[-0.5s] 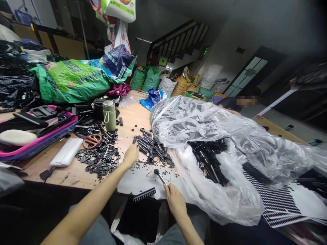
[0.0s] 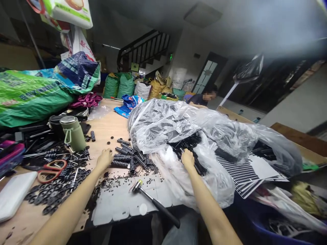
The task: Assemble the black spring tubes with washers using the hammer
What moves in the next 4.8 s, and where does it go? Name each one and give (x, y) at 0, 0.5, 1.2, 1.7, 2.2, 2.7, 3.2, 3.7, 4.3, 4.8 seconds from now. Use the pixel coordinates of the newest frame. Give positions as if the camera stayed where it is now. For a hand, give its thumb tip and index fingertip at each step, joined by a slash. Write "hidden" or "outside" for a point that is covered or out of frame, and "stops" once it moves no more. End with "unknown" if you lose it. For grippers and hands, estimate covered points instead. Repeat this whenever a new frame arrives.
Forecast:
small hammer with black handle: (155, 203) (155, 203) (155, 203) (155, 203) (155, 203) (149, 189) (132, 198) (147, 196) (155, 205) (155, 205)
ribbed black spring tube: (111, 157) (135, 180) (119, 203) (120, 208) (116, 207) (125, 194) (113, 202) (128, 222) hidden hidden
black plastic tube housing: (184, 149) (168, 163) (131, 197) (124, 204) (119, 204) (127, 190) (113, 200) (128, 219) hidden hidden
ribbed black spring tube: (121, 165) (121, 165) (121, 165) (121, 165) (121, 165) (121, 165) (121, 165) (121, 165) (122, 168) (134, 172)
black plastic tube housing: hidden hidden hidden hidden hidden hidden hidden hidden (193, 163) (164, 159)
left hand: (112, 153)/(112, 151) (137, 178)/(136, 173) (125, 183)/(131, 183) (125, 183)/(129, 187) (122, 188)/(125, 184) (117, 202)/(127, 191) (132, 205)/(133, 188) (122, 178)/(118, 176) (123, 170)/(123, 165) (144, 173)/(141, 172)

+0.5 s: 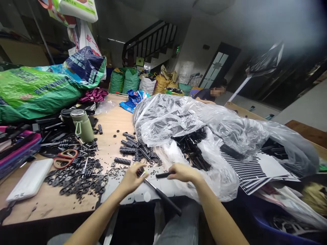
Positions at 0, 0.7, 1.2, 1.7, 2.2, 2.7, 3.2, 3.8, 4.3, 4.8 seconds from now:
small hammer with black handle: (161, 195) (161, 195) (161, 195) (161, 195) (152, 180) (136, 188) (151, 187) (158, 196) stops
ribbed black spring tube: (139, 171) (124, 191) (125, 195) (122, 195) (130, 184) (119, 191) (133, 209) hidden hidden hidden
black plastic tube housing: (171, 157) (135, 186) (129, 192) (124, 192) (131, 181) (119, 189) (132, 207) hidden hidden hidden
ribbed black spring tube: (122, 161) (122, 161) (122, 161) (122, 161) (122, 161) (122, 161) (122, 161) (126, 161) (138, 164) (129, 181)
black plastic tube housing: hidden hidden hidden hidden hidden hidden hidden (196, 158) (168, 153) (138, 177)
left hand: (141, 169)/(140, 165) (130, 173)/(135, 174) (130, 174)/(133, 177) (127, 178)/(130, 175) (122, 191)/(132, 181) (137, 194)/(137, 179) (126, 170)/(124, 167) (128, 162)/(128, 158) (147, 165)/(145, 164) (132, 167)/(136, 164)

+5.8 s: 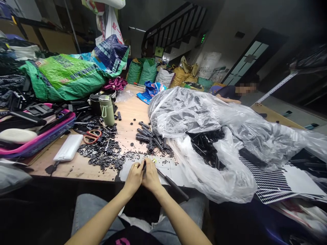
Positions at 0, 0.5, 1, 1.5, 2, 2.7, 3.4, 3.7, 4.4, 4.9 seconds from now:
small hammer with black handle: (170, 182) (163, 174) (146, 178) (168, 173) (176, 182) (176, 182) (176, 182) (176, 182) (176, 182) (169, 167)
ribbed black spring tube: hidden hidden hidden (144, 135) (149, 145) (153, 156) (149, 172) (148, 174) (147, 169) (148, 166)
black plastic tube housing: hidden hidden hidden hidden (206, 146) (160, 164) (152, 169) (150, 171) (149, 167) (150, 165)
left hand: (141, 170)/(144, 161) (140, 170)/(147, 165) (147, 173)/(151, 165) (148, 140)/(149, 138) (152, 146)/(152, 142) (160, 155)/(159, 156) (154, 157)/(156, 155) (152, 158)/(154, 155) (149, 170)/(150, 161) (142, 170)/(148, 164)
right hand: (143, 176)/(146, 159) (165, 174)/(165, 179) (146, 178)/(147, 181) (170, 168)/(171, 169) (205, 144)/(200, 148) (156, 177)/(163, 149) (144, 185)/(155, 155) (143, 187)/(154, 155) (145, 177)/(149, 159) (167, 170)/(166, 174)

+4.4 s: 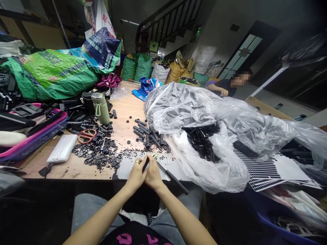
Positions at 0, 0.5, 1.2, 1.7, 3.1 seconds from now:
small hammer with black handle: (170, 175) (166, 162) (151, 155) (157, 160) (157, 160)
ribbed black spring tube: (145, 165) (145, 162) (134, 169) hidden hidden
black plastic tube housing: (146, 163) (147, 161) (134, 168) hidden hidden
left hand: (146, 165)/(147, 157) (139, 166)/(146, 160) (147, 170)/(152, 163) (136, 218)/(136, 220) (121, 203)/(122, 204)
right hand: (143, 173)/(146, 155) (164, 165)/(164, 168) (151, 156)/(153, 158) (155, 219)/(153, 210) (146, 217)/(145, 216)

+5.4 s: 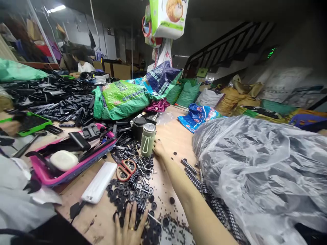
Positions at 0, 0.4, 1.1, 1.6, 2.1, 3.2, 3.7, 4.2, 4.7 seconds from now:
ribbed black spring tube: hidden hidden (169, 210) outside outside outside outside outside outside
pile of black washers: (133, 201) (135, 205) (143, 198) (140, 206) stops
left hand: (147, 236)/(147, 211) (156, 215)/(149, 191) (151, 210)/(138, 190) outside/(188, 229) outside outside outside outside outside
right hand: (151, 145)/(149, 144) (155, 172)/(153, 166) (167, 198)/(170, 201) outside outside outside outside outside outside

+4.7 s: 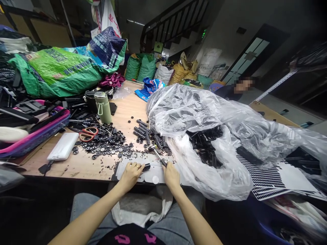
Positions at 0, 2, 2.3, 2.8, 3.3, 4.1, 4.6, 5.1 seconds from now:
small hammer with black handle: (163, 163) (171, 175) (171, 175) (171, 175) (171, 175) (166, 170) (157, 172) (156, 169)
ribbed black spring tube: hidden hidden (155, 154) (141, 165) (141, 169) (144, 165) (134, 168) (131, 173)
black plastic tube housing: hidden (194, 140) (163, 158) (150, 166) (144, 167) (145, 163) (134, 167) (131, 172)
right hand: (164, 166)/(166, 167) (194, 144)/(192, 145) (164, 168)/(164, 160) (148, 180)/(154, 151) (140, 184)/(148, 153) (166, 170)/(167, 172) (158, 177)/(156, 181) (158, 173)/(159, 178)

